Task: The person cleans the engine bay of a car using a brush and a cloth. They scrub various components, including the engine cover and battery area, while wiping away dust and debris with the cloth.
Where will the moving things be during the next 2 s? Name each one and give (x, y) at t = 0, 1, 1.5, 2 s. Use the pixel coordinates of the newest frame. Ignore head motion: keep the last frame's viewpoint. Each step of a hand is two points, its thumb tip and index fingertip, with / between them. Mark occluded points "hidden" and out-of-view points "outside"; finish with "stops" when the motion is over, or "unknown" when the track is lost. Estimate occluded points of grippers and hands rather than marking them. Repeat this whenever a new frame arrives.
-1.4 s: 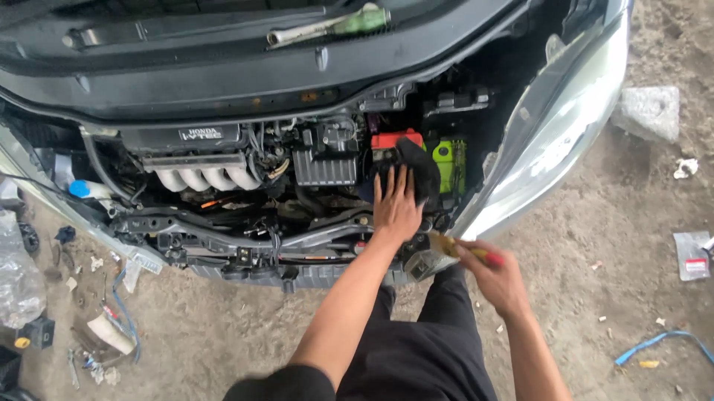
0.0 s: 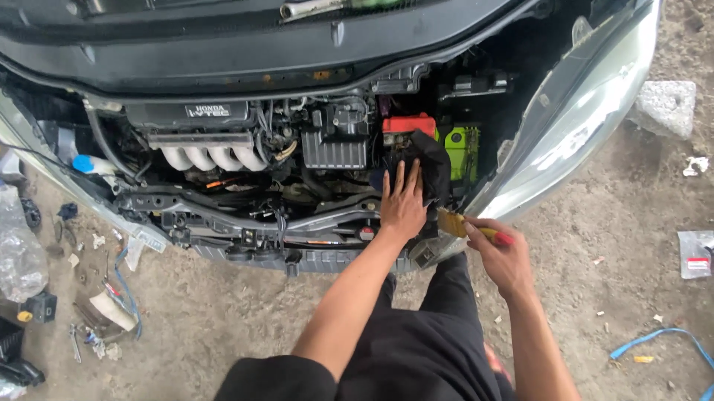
dark cloth: (426, 165) (425, 167) (426, 168) (358, 190)
left hand: (427, 205)/(420, 173) (427, 209)/(418, 176) (425, 197)/(419, 167) (342, 208)/(342, 196)
right hand: (466, 228)/(466, 221) (463, 227)/(463, 220) (464, 223)/(466, 216) (463, 214)/(464, 210)

